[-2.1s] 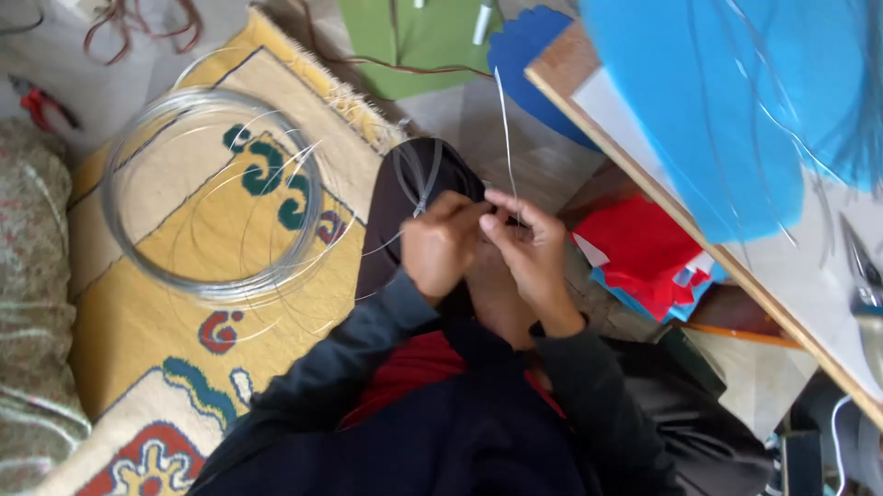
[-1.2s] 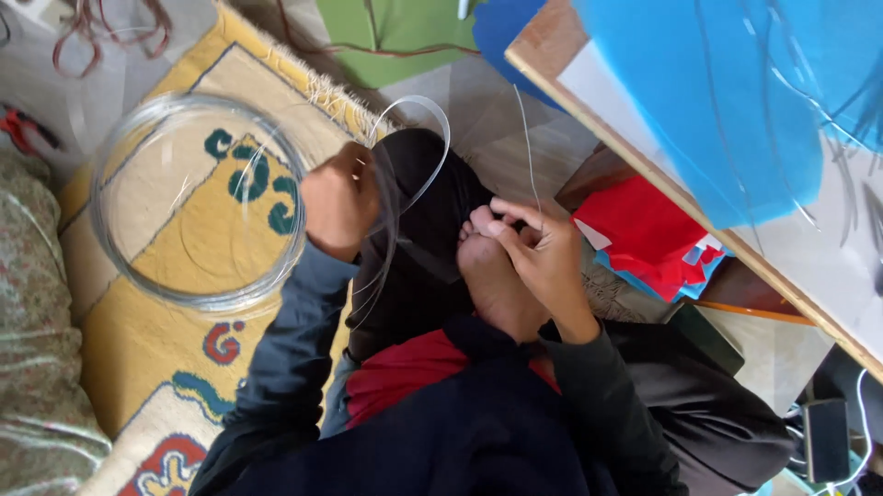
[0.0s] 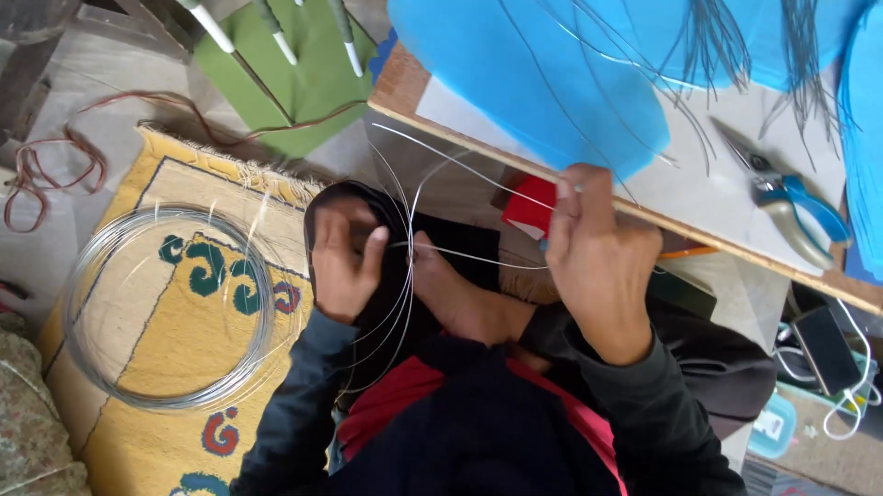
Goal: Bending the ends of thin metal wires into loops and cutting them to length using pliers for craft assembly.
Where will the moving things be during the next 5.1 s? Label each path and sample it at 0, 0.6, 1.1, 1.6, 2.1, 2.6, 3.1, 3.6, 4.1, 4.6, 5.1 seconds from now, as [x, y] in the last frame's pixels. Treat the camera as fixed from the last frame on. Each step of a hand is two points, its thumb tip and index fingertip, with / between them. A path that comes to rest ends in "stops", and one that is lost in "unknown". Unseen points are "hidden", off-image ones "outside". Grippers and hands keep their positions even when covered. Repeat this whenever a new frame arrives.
long silver wire strand of the coil: [476, 259] [495, 314] [551, 347] [639, 348] [637, 112] [661, 110] [636, 100] [635, 106] [634, 116] [634, 118] [667, 67]
long cut piece of silver wire: [476, 172] [571, 226] [704, 220] [817, 131] outside outside outside outside outside outside outside
left hand: [380, 230]/[366, 219] [416, 293]/[394, 235] [415, 336]/[409, 337] [553, 127]/[567, 129] outside [751, 44]/[790, 63] [717, 33]/[745, 59] [714, 22]/[748, 33] [727, 21]/[757, 38] [723, 16]/[755, 33] [697, 11]/[737, 23]
right hand: [572, 190]/[565, 188] [634, 234]/[627, 214] [736, 252]/[716, 235] [773, 251]/[750, 251] [806, 169]/[762, 154] outside outside outside outside outside outside

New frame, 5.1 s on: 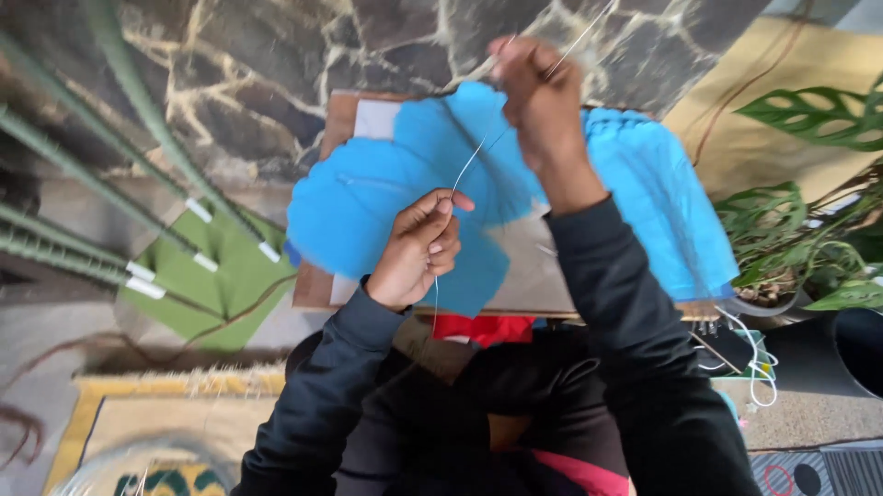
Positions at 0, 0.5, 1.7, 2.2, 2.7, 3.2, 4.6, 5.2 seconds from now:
long silver wire strand of the coil: [441, 241] [460, 233] [409, 198] [429, 221] [459, 210] [465, 220] [450, 269] [446, 282]
long cut piece of silver wire: [568, 52] hidden hidden [446, 180] [470, 162] [476, 180] [474, 183] [472, 175]
left hand: [441, 208]/[470, 204] [454, 263]/[472, 256] [421, 116]/[425, 105] [437, 135]/[439, 118] [470, 173]/[475, 161] [472, 188]/[482, 176] [449, 279]/[458, 284] [444, 295]/[452, 288]
right hand: [503, 53]/[500, 65] [511, 32]/[506, 57] [506, 142]/[490, 163] [455, 223]/[451, 192] [481, 141]/[475, 132] [483, 149]/[477, 145] unknown

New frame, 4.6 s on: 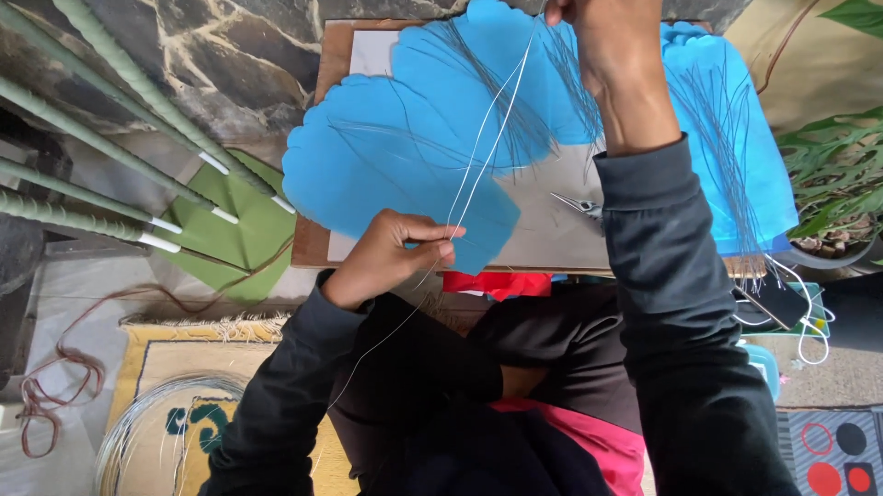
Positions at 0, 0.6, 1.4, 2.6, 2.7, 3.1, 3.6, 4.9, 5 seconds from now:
blue-handled needle-nose pliers: [588, 208] [588, 208] [608, 220] [477, 287] [479, 283] [538, 237] [518, 264] [475, 257] [476, 257]
long silver wire strand of the coil: [453, 234] [450, 247] [468, 205] [457, 195] [459, 192] [508, 139] [478, 174] [465, 222] [466, 223]
long cut piece of silver wire: [480, 131] [480, 121] [461, 59] [351, 61] [342, 65] [367, 26] [289, 120] [308, 262] [308, 267]
left hand: [451, 246]/[461, 251] [447, 262]/[456, 254] [477, 157]/[462, 167] [431, 135]/[437, 147] [430, 131]/[437, 145] [474, 85]/[469, 87] [432, 135]/[440, 144] [414, 224]/[419, 228] [415, 227]/[421, 232]

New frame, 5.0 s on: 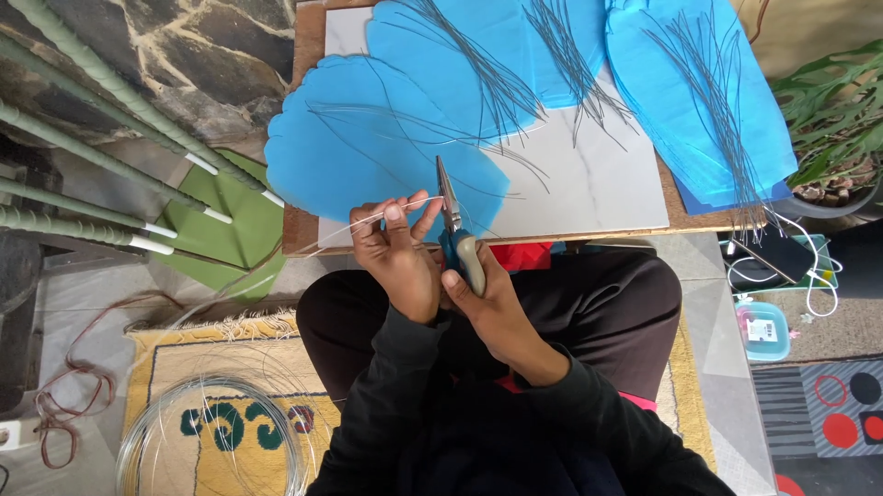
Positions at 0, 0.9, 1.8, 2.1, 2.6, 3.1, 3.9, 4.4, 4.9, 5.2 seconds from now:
blue-handled needle-nose pliers: [454, 231] [453, 229] [454, 232] [455, 229] [453, 228] [458, 225] [484, 226] [536, 256] stops
long silver wire strand of the coil: [441, 198] [440, 204] [442, 208] [440, 207] [439, 210] [445, 204] [463, 319] [484, 335] [478, 336] [476, 337]
long cut piece of silver wire: [283, 255] [285, 281] [280, 288] [288, 298] [288, 301] [255, 285] [351, 176] [351, 164] [349, 139] [412, 140]
left hand: [389, 207]/[396, 211] [389, 216]/[393, 221] [391, 219]/[394, 224] [388, 221]/[394, 227] [389, 223]/[394, 228] [392, 213]/[395, 216] [418, 205]/[424, 215] [453, 197]/[459, 202] [296, 154]/[301, 173] [294, 135]/[294, 160]
right hand: [443, 265]/[444, 263] [448, 282]/[452, 263] [438, 285]/[447, 260] [446, 252]/[454, 245] [440, 251]/[450, 273] [449, 245]/[453, 267] [473, 249]/[483, 271] [519, 272]/[523, 292] [522, 277]/[519, 290] [519, 280]/[517, 290]

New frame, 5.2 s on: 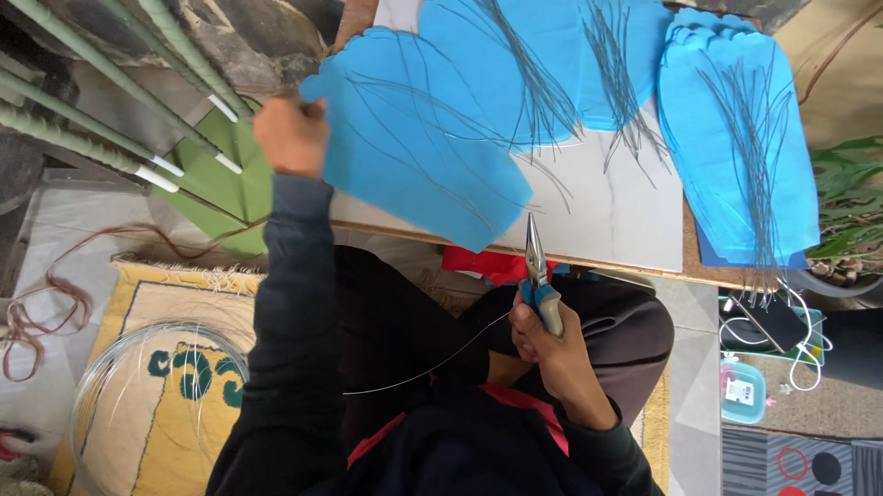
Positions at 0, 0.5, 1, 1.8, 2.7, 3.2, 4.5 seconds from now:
blue-handled needle-nose pliers: [538, 282] [537, 286] [531, 296] [438, 329] [481, 388] [638, 224] [635, 223]
long silver wire strand of the coil: [462, 349] [463, 350] [460, 360] [408, 387] [432, 299] [438, 267] [449, 261]
short cut piece of silver wire: [411, 95] [427, 121] [430, 129] [319, 265] [413, 244] [419, 183] [409, 154]
left hand: [321, 104]/[315, 130] [436, 123]/[423, 142] [407, 86]/[406, 105] [418, 314]/[425, 299] [450, 319]/[457, 320] [450, 280]/[452, 281] [460, 282]/[461, 275]
right hand: [518, 301]/[513, 310] [515, 309]/[514, 313] [510, 321]/[508, 324] [428, 370]/[432, 373] [502, 433]/[468, 402] [628, 245]/[649, 244] [450, 238]/[452, 234]

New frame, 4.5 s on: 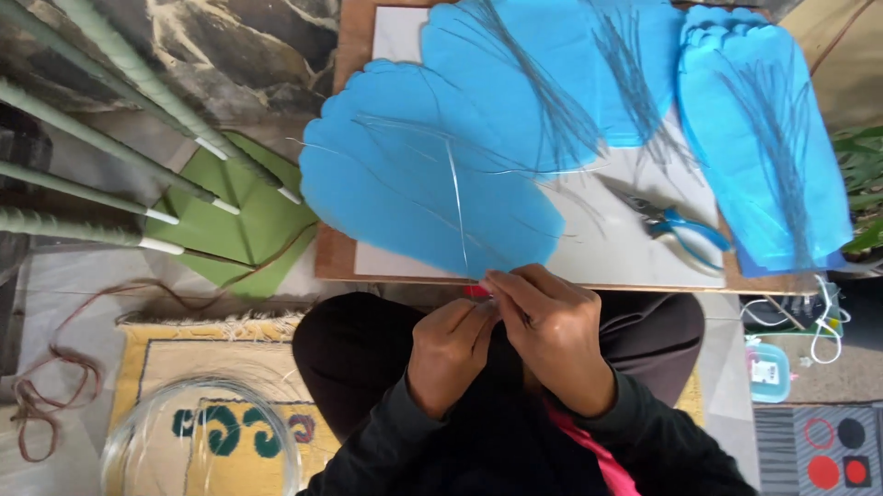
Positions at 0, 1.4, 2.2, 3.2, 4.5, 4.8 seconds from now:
long silver wire strand of the coil: [487, 300] [566, 307] [586, 317] [588, 332] [583, 325] [582, 325]
short cut piece of silver wire: [459, 220] [530, 236] [594, 298] [586, 316] stops
left hand: [498, 317]/[497, 309] [568, 324]/[567, 322] [556, 339]/[574, 300] [558, 360]/[574, 364] [548, 360]/[559, 361] [549, 361]/[558, 363]
right hand: [491, 281]/[492, 276] [643, 263]/[645, 258] [622, 250]/[616, 244] [645, 261]/[633, 262] [638, 264]/[647, 253] [640, 263]/[650, 254]

